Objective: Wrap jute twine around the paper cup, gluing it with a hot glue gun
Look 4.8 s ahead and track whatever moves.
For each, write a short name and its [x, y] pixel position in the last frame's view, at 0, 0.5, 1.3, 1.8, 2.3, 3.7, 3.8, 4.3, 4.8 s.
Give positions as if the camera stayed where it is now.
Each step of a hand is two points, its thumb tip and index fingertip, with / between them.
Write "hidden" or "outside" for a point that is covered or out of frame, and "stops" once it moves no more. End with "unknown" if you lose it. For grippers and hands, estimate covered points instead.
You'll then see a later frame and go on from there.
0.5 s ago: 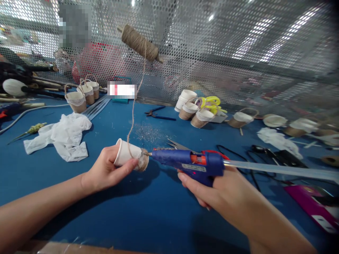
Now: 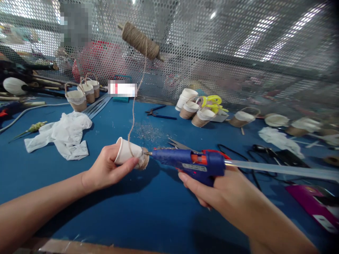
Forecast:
white paper cup: [132, 154] [131, 153] [130, 153] [130, 152] [130, 153] [134, 157] [136, 160] [135, 164] [137, 167]
blue hot glue gun: [192, 162] [191, 164] hidden hidden hidden [184, 135] stops
jute twine strand: [133, 115] [133, 114] [132, 115] [130, 115] [131, 115] [131, 112] [133, 113] [156, 114] [160, 115]
left hand: [137, 160]/[138, 166] [136, 160]/[138, 164] [137, 155]/[139, 162] [136, 153]/[138, 160] [136, 157]/[137, 162] [139, 162]/[138, 166] [140, 165]/[139, 169] [145, 163]/[143, 165] [147, 166]/[146, 169]

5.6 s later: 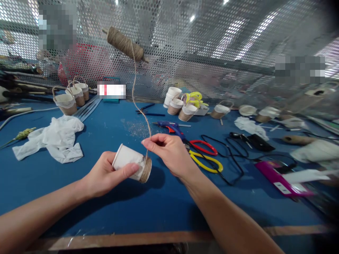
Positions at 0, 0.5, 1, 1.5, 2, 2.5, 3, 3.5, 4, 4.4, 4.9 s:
white paper cup: [132, 163] [131, 162] [124, 152] [123, 149] [123, 148] [126, 152] [128, 153] [130, 158] [132, 164] [132, 170] [134, 173]
jute twine strand: [144, 116] [141, 118] [131, 114] [128, 114] [127, 112] [128, 112] [133, 115] [135, 114] [127, 115] [127, 112] [131, 112]
left hand: [139, 167]/[134, 178] [136, 168]/[123, 180] [129, 143]/[130, 147] [129, 143]/[131, 147] [129, 144]/[133, 147] [132, 146]/[136, 148] [134, 155]/[138, 156] [137, 163]/[137, 166] [139, 162]/[134, 172] [140, 165]/[129, 176] [142, 167]/[139, 179]
right hand: [142, 141]/[142, 144] [138, 146]/[141, 150] [148, 134]/[146, 143] [135, 153]/[136, 153] [137, 150]/[138, 151] [139, 149]/[143, 153] [143, 138]/[139, 141] [134, 135]/[137, 140] [126, 149]/[126, 148] [123, 155]/[125, 152] [128, 106]/[128, 115]

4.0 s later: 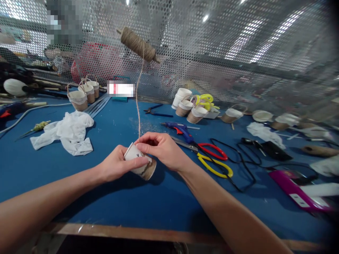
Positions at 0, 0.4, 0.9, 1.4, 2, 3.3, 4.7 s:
white paper cup: [140, 162] [140, 167] [142, 170] [143, 172] [146, 183] [136, 154] [136, 154]
blue hot glue gun: [180, 130] [180, 130] [180, 130] [180, 130] [180, 130] [187, 123] hidden
jute twine strand: [138, 113] [138, 110] [141, 111] [140, 109] [137, 118] [147, 110] [141, 111]
left hand: [148, 160]/[142, 169] [148, 163]/[138, 172] [151, 165]/[147, 177] [155, 165]/[149, 178] [157, 179]/[146, 190] [140, 153]/[139, 164] [141, 150]/[142, 160]
right hand: [136, 146]/[136, 146] [133, 152]/[135, 149] [138, 104]/[138, 113] [134, 94]/[135, 95] [133, 152]/[127, 154] [181, 134]/[182, 133] unknown

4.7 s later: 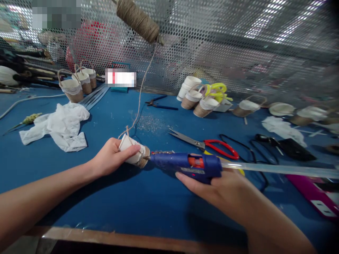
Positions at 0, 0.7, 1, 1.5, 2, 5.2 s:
blue hot glue gun: hidden [191, 166] [191, 165] [189, 161] [188, 157] [202, 163]
left hand: [140, 147]/[141, 157] [141, 147]/[142, 157] [140, 149]/[141, 159] [141, 150]/[140, 161] [140, 152]/[139, 164] [138, 151]/[133, 165]

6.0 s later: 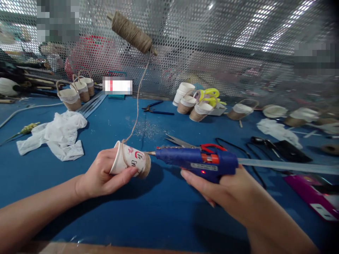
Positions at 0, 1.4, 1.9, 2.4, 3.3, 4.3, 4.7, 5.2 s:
white paper cup: [131, 160] [128, 155] [130, 160] [131, 161] [133, 165] [134, 173] [135, 174] [135, 179]
blue hot glue gun: [200, 161] [191, 173] [197, 162] [187, 148] [187, 134] stops
jute twine strand: [138, 108] [136, 108] [137, 109] [139, 107] [134, 108] [155, 121] [155, 122] [154, 126]
left hand: [134, 167]/[126, 180] [133, 155]/[128, 170] [134, 166]/[126, 181] [133, 168]/[124, 181] [137, 173]/[128, 185] [141, 167]/[139, 181] [139, 174]/[133, 193] [138, 184]/[121, 201]
right hand: [183, 173]/[206, 191] [179, 182]/[185, 191] [183, 177]/[192, 187] [177, 160]/[189, 172] [143, 128]/[138, 149] [162, 141]/[163, 145] [160, 143]/[161, 148] [155, 146]/[155, 153]

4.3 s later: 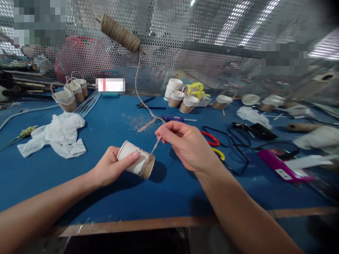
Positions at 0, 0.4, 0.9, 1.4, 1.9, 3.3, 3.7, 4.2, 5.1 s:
white paper cup: [136, 159] [137, 161] [137, 163] [137, 164] [136, 162] [130, 146] [130, 146] [138, 147] [136, 160]
jute twine strand: [150, 113] [150, 115] [149, 119] [147, 121] [143, 119] [137, 110] [137, 110] [136, 107] [134, 115]
left hand: [141, 154]/[140, 166] [141, 159]/[137, 176] [140, 167]/[127, 182] [138, 170]/[128, 185] [138, 165]/[127, 182] [132, 141]/[140, 148] [131, 143]/[140, 148] [139, 159]/[146, 156] [142, 158]/[141, 168]
right hand: [157, 129]/[158, 133] [156, 132]/[157, 136] [152, 135]/[152, 142] [147, 140]/[147, 147] [142, 144]/[143, 151] [142, 149]/[145, 151] [142, 149]/[147, 151] [150, 139]/[154, 145] [144, 148]/[132, 150]

